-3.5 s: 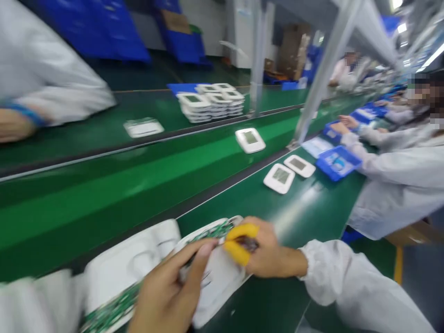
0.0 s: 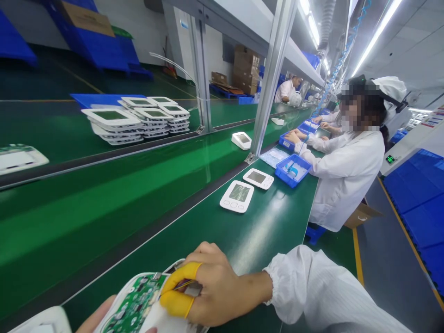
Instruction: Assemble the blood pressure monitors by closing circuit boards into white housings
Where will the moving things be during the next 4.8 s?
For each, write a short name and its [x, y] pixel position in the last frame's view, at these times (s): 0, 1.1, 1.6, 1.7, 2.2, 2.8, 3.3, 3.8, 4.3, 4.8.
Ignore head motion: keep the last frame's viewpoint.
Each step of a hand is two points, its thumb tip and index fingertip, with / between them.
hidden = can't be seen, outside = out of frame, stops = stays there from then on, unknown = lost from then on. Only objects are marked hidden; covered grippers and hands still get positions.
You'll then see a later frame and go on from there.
white front panel with circuit board: [142, 313] [142, 314] outside outside outside outside outside stops
right hand: [147, 311]/[170, 295] [146, 308]/[165, 299] [155, 306]/[159, 307] [156, 309]/[161, 308] outside [161, 327]/outside [162, 332]/outside outside outside outside

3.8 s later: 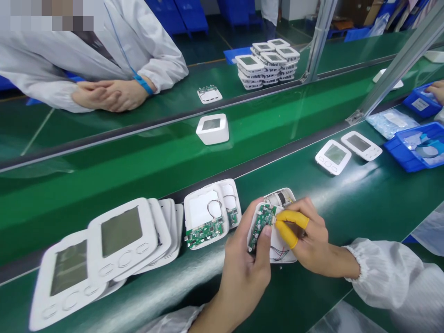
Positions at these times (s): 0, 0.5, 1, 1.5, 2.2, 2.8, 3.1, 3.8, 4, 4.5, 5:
white front panel with circuit board: [268, 232] [269, 231] [267, 231] [268, 231] [267, 233] [267, 233] [267, 237] [268, 233] [268, 229] [263, 220] [262, 222]
left hand: [270, 224]/[265, 201] [270, 226]/[262, 202] [270, 221]/[264, 201] [268, 220]/[263, 201] [269, 221]/[267, 199] [269, 222]/[269, 201] [269, 224]/[271, 199] [270, 222]/[268, 200] [271, 220]/[268, 200] [262, 203]/[262, 189] [263, 201]/[266, 186]
right hand: [282, 221]/[278, 221] [281, 220]/[278, 220] [279, 219]/[277, 220] [280, 219]/[277, 221] [281, 219]/[279, 223] [282, 220]/[277, 224] [284, 219]/[278, 223] [280, 220]/[276, 223] [280, 218]/[276, 222] [318, 203]/[319, 195] [279, 272]/[282, 275]

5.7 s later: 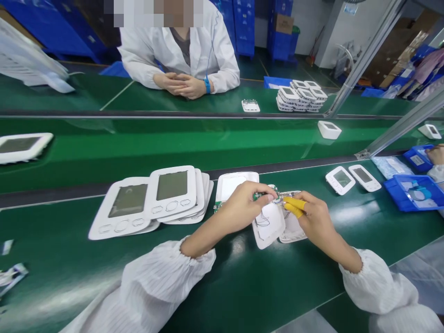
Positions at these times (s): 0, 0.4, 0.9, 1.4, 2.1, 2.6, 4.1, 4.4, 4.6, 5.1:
white front panel with circuit board: [268, 218] [270, 222] [274, 218] [277, 220] [279, 211] [280, 212] [307, 193] [327, 197] [322, 201] [314, 200]
left hand: [276, 195]/[281, 201] [281, 198]/[282, 208] [280, 200]/[283, 207] [283, 202]/[288, 207] [279, 200]/[279, 189] [280, 201]/[279, 189] [335, 225]/[334, 232] [314, 213]/[327, 198] [308, 229]/[308, 197] [302, 205]/[307, 206]

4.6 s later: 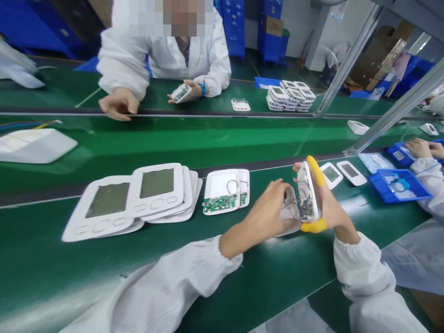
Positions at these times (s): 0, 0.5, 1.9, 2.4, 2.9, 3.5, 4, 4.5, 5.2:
white front panel with circuit board: [307, 192] [300, 192] [300, 189] [299, 189] [302, 192] [310, 183] [309, 187] [310, 186] [317, 189]
white bottom housing with pump and wires: [288, 211] [283, 213] [279, 207] [283, 209] [285, 212] [284, 209] stops
left hand: [297, 222]/[295, 190] [290, 198]/[295, 200] [267, 202]/[270, 187] [274, 201]/[275, 188] [271, 203]/[276, 191] [271, 206]/[272, 203] [269, 191]/[272, 194] [273, 201]/[278, 208] [266, 204]/[275, 210]
right hand: [300, 232]/[306, 161] [293, 231]/[301, 163] [291, 229]/[299, 162] [291, 227]/[300, 162] [293, 219]/[302, 168] [298, 217]/[312, 154] [305, 224]/[307, 160] [308, 221]/[307, 161] [328, 223]/[307, 166]

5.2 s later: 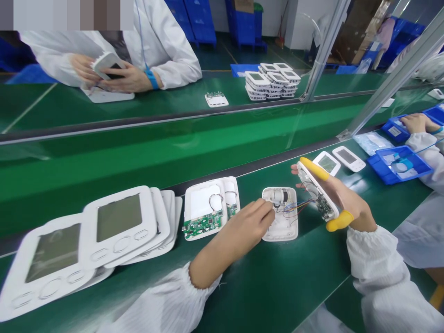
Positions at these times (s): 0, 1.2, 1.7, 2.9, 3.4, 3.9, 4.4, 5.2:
white front panel with circuit board: [317, 191] [312, 193] [311, 192] [310, 194] [310, 196] [309, 197] stops
white bottom housing with pump and wires: [280, 214] [280, 214] [274, 209] [275, 211] [275, 211] [279, 209] [287, 230] [286, 228]
left hand: [260, 215]/[273, 219] [261, 203]/[273, 205] [262, 198]/[265, 199] [257, 200]/[270, 200] [258, 198]/[272, 190] [266, 196]/[276, 177] [272, 220]/[275, 206] [269, 245]/[273, 236]
right hand: [336, 233]/[301, 165] [325, 239]/[300, 164] [330, 245]/[298, 163] [323, 238]/[296, 168] [323, 238]/[295, 168] [320, 238]/[296, 167] [322, 243]/[294, 171] [319, 243]/[294, 169]

